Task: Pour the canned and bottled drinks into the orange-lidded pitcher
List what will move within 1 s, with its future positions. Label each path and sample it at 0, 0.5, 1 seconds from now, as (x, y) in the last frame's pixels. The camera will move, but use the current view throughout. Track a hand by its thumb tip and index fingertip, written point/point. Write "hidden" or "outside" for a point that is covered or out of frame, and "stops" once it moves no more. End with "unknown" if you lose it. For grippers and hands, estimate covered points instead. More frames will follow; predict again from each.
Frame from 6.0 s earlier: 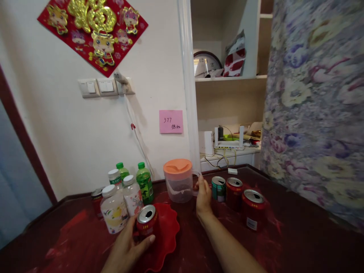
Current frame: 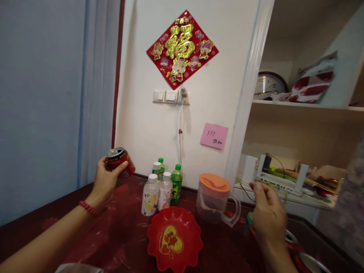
red can with black top band: (121, 163) (177, 209) (175, 219)
left hand: (127, 161)/(114, 154) (181, 216)/(175, 194) (178, 228)/(176, 204)
right hand: (255, 184)/(251, 185) (236, 194)/(232, 201) (237, 200)/(237, 215)

